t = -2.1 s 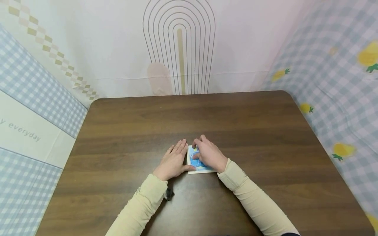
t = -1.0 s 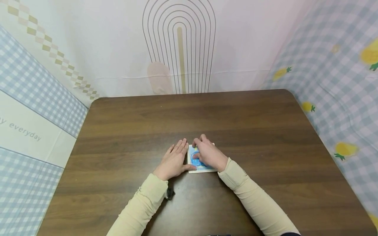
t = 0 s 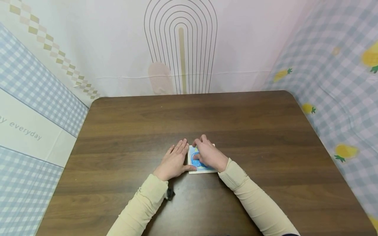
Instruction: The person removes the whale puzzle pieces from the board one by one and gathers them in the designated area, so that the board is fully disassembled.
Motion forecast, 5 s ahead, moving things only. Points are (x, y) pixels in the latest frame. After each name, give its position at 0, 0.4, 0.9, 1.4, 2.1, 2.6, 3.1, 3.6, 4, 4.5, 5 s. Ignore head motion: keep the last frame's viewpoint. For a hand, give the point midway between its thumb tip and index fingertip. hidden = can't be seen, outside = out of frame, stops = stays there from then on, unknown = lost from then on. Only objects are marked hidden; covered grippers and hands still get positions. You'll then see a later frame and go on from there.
light blue corner puzzle piece: (193, 150) (193, 150) (193, 150) (192, 151) (219, 146) (230, 149) stops
right hand: (194, 152) (194, 153) (194, 152) (193, 152) (221, 143) (233, 147) stops

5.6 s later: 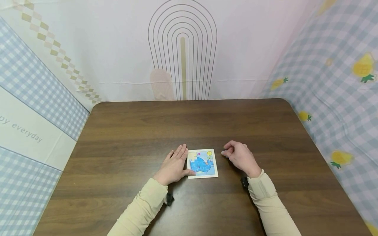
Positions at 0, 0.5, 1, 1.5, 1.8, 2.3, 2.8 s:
right hand: (225, 152) (214, 154) (205, 155) (202, 156) stops

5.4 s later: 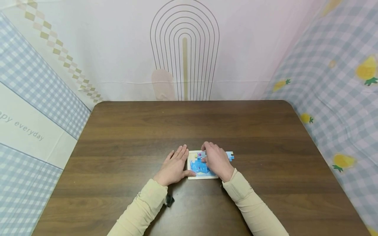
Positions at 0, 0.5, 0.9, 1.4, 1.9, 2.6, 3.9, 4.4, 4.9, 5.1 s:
puzzle piece with pink spot: (201, 155) (200, 156) (200, 155) (222, 151) (242, 151) (242, 154) stops
right hand: (203, 157) (203, 156) (203, 155) (225, 149) (247, 150) stops

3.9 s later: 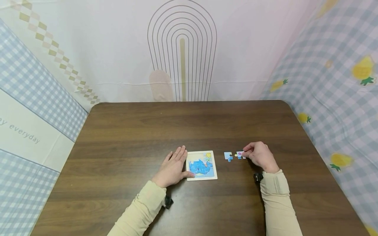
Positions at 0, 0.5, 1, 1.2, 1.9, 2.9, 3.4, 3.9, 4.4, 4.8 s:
right hand: (244, 153) (244, 153) (244, 152) (244, 153) (244, 153) (233, 149) (219, 153) (213, 155) (212, 156) (210, 157)

